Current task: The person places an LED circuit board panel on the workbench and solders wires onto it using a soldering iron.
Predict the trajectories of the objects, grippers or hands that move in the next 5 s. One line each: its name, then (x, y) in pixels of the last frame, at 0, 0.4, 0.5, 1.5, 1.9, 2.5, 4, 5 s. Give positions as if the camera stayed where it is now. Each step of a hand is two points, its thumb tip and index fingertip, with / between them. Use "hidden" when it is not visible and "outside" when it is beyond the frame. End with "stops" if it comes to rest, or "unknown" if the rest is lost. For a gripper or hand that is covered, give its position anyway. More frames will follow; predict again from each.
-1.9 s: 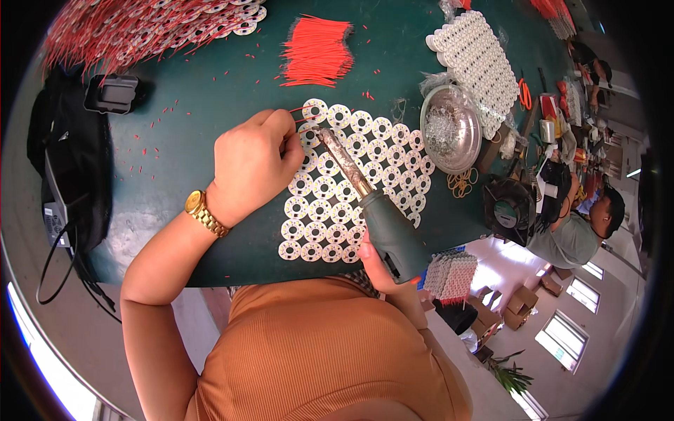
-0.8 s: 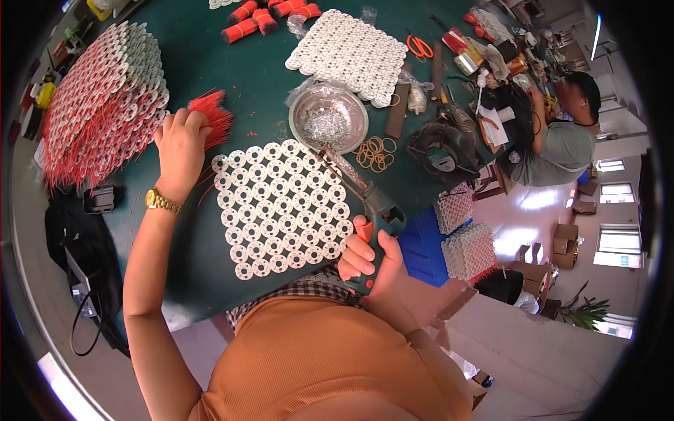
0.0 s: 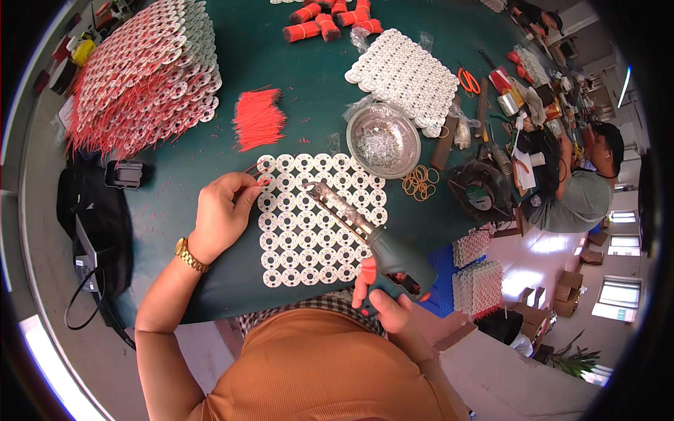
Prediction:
green soldering iron gun: (381, 242) (340, 236) (332, 235) (331, 238) (344, 237) (385, 177) (432, 168) (422, 151)
left hand: (255, 188)/(251, 187) (255, 187)/(252, 189) (256, 188)/(254, 190) (259, 189)/(254, 191) (258, 188)/(254, 189) (275, 185)/(268, 183) (85, 137)/(73, 142) (105, 122)/(102, 116)
right hand: (373, 294)/(366, 261) (333, 276)/(328, 261) (326, 279)/(326, 268) (328, 281)/(326, 276) (339, 277)/(336, 258) (353, 220)/(366, 191) (387, 192)/(386, 182) (373, 186)/(384, 156)

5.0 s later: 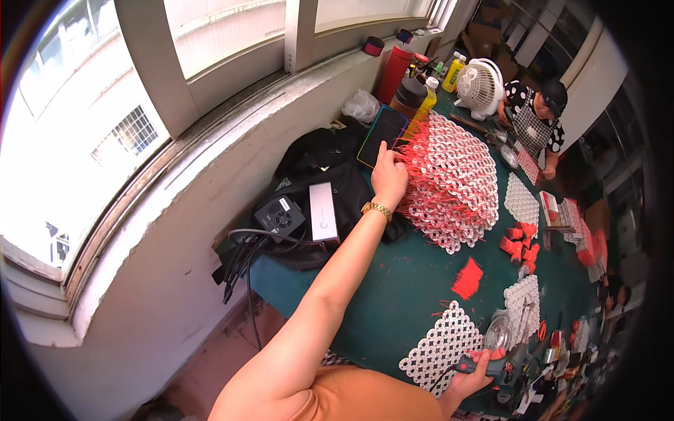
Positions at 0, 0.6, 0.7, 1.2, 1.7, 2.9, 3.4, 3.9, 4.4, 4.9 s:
green soldering iron gun: (517, 353) (507, 356) (508, 361) (497, 368) (485, 375) (439, 376) (453, 371) (431, 371) (430, 373) (450, 374)
left hand: (397, 164)/(397, 156) (482, 341)/(489, 331) (470, 363)/(473, 354) (449, 374)/(456, 365) (447, 378)/(448, 372) (431, 318)/(430, 318) stops
right hand: (488, 355)/(500, 345) (477, 358)/(489, 348) (478, 362)/(489, 352) (463, 371)/(479, 363) (453, 380)/(468, 372) (410, 392)/(427, 378) (431, 392)/(439, 376) (408, 391)/(419, 382) (412, 392)/(413, 388) (424, 392)/(439, 379)

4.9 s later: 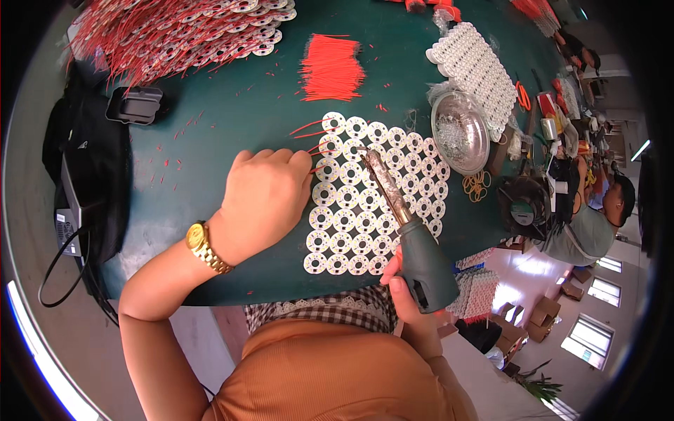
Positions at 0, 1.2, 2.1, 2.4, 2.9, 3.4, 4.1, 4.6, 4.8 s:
green soldering iron gun: (413, 232) (386, 219) (409, 234) (394, 240) (381, 246) (382, 249) (421, 296) (379, 270) (376, 270)
left hand: (301, 175)/(295, 177) (312, 189)/(317, 180) (313, 176)/(310, 169) (316, 171)/(308, 170) (314, 172)/(304, 175) (319, 173)/(309, 177) (315, 177)/(305, 179) (309, 194)/(299, 193) (310, 194)/(300, 194)
right hand: (386, 280)/(399, 249) (374, 273)/(378, 258) (384, 284)/(393, 252) (376, 291)/(379, 266) (376, 288)/(375, 283) (375, 289)/(374, 282) (379, 313)/(379, 291) (358, 301)/(365, 291) (359, 294)/(368, 286)

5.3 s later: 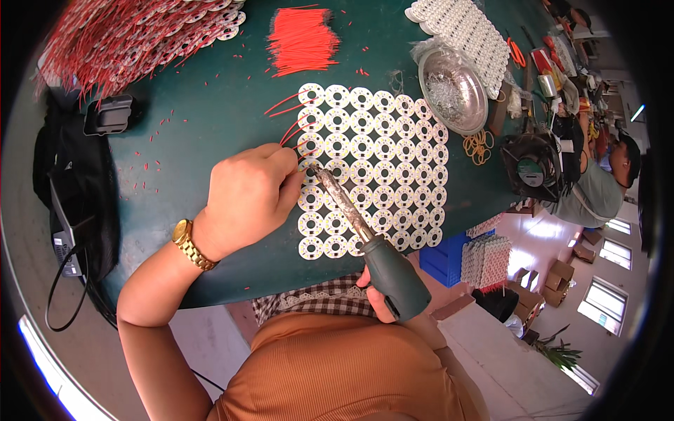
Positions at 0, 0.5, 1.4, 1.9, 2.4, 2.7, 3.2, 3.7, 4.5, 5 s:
green soldering iron gun: (376, 248) (393, 254) (396, 252) (399, 253) (385, 254) (380, 268) (399, 244) (399, 246) (385, 241) (371, 243)
small bunch of red wires: (300, 161) (300, 159) (275, 166) (275, 166) hidden hidden hidden hidden hidden hidden
small bunch of red wires: hidden hidden hidden (268, 58) (295, 168) (303, 169) (304, 172) (297, 162) (296, 169) (299, 164)
left hand: (294, 174)/(284, 177) (291, 172)/(281, 174) (296, 55)/(298, 52) (268, 60)/(274, 57) (286, 170)/(279, 173) (295, 175)/(291, 177) (295, 180)/(291, 177) (284, 166)/(279, 162) (292, 173)/(283, 177) (296, 173)/(285, 174)
right hand: (361, 284)/(365, 277) (369, 282)/(367, 264) (376, 284)/(359, 261) (377, 283)/(358, 268) (367, 275)/(359, 273) (358, 278)/(356, 274) (382, 278)/(377, 256) (380, 278)/(374, 253) (378, 255)/(372, 260) (358, 284)/(368, 259)

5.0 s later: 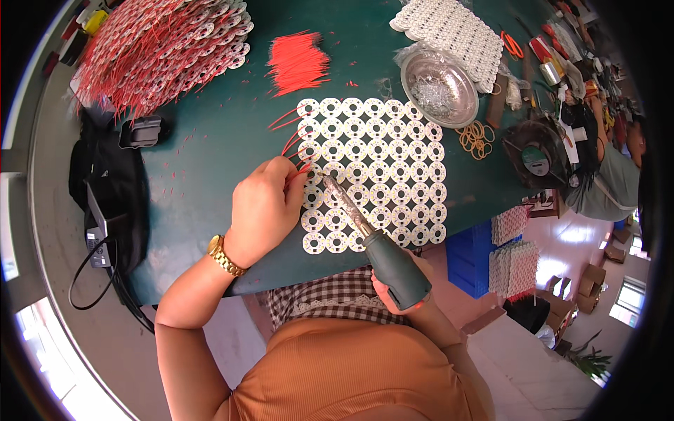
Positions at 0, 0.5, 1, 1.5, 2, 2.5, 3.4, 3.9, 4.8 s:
green soldering iron gun: (377, 243) (375, 247) (391, 248) (398, 256) (382, 257) (383, 259) (395, 241) (379, 241) (382, 238)
small bunch of red wires: (302, 169) (306, 170) (307, 172) (301, 186) (302, 188) (301, 187) (310, 228) (315, 223) (316, 222)
left hand: (301, 178)/(290, 179) (301, 180)/(293, 179) (303, 178)/(292, 178) (297, 199)/(287, 198) (295, 196)/(286, 196) (294, 194)/(284, 195) (305, 227)/(300, 222) (309, 225)/(302, 222) (312, 223)/(304, 220)
right hand: (366, 284)/(374, 259) (366, 287)/(377, 260) (380, 269)/(380, 262) (388, 290)/(382, 273) (381, 290)/(376, 280) (370, 294)/(378, 267) (386, 285)/(383, 260) (376, 281)/(376, 269) (378, 279)/(377, 260)

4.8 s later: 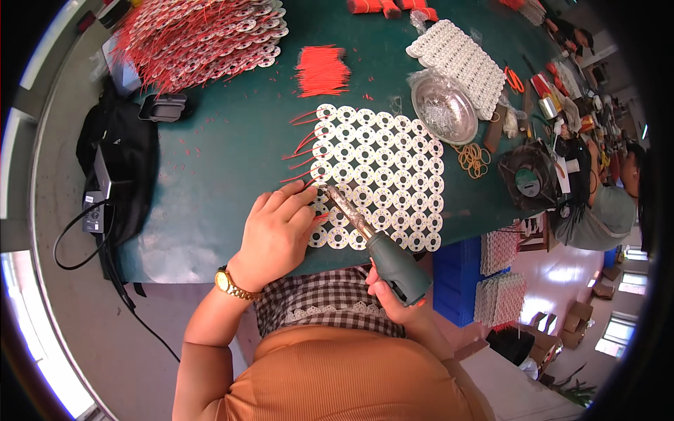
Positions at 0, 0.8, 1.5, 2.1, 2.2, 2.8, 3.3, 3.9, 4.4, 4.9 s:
green soldering iron gun: (379, 244) (399, 246) (390, 264) (380, 268) (378, 270) (398, 271) (387, 277) (382, 281) (385, 286) (400, 279)
white LED circuit board panel: (378, 178) (378, 178) (378, 178) (378, 178) (378, 178) (378, 178) (378, 178) (378, 178) (378, 178) (359, 182)
small bunch of red wires: (320, 218) (313, 198) (314, 194) (315, 194) (316, 194) (308, 189) (309, 210) (310, 210) (310, 210) (291, 221)
left hand: (315, 219)/(309, 214) (307, 204)/(298, 203) (310, 198)/(298, 202) (313, 198)/(302, 204) (314, 198)/(302, 204) (305, 196)/(296, 202) (305, 217)/(295, 220) (305, 215)/(296, 220) (306, 216)/(296, 219) (282, 225)/(278, 231)
right hand: (372, 284)/(373, 265) (385, 284)/(387, 262) (381, 298)/(379, 292) (367, 304)/(375, 288) (364, 305)/(374, 287) (386, 291)/(384, 286) (380, 305)/(380, 296) (374, 308)/(376, 294) (372, 307)/(378, 294) (382, 306)/(381, 295)

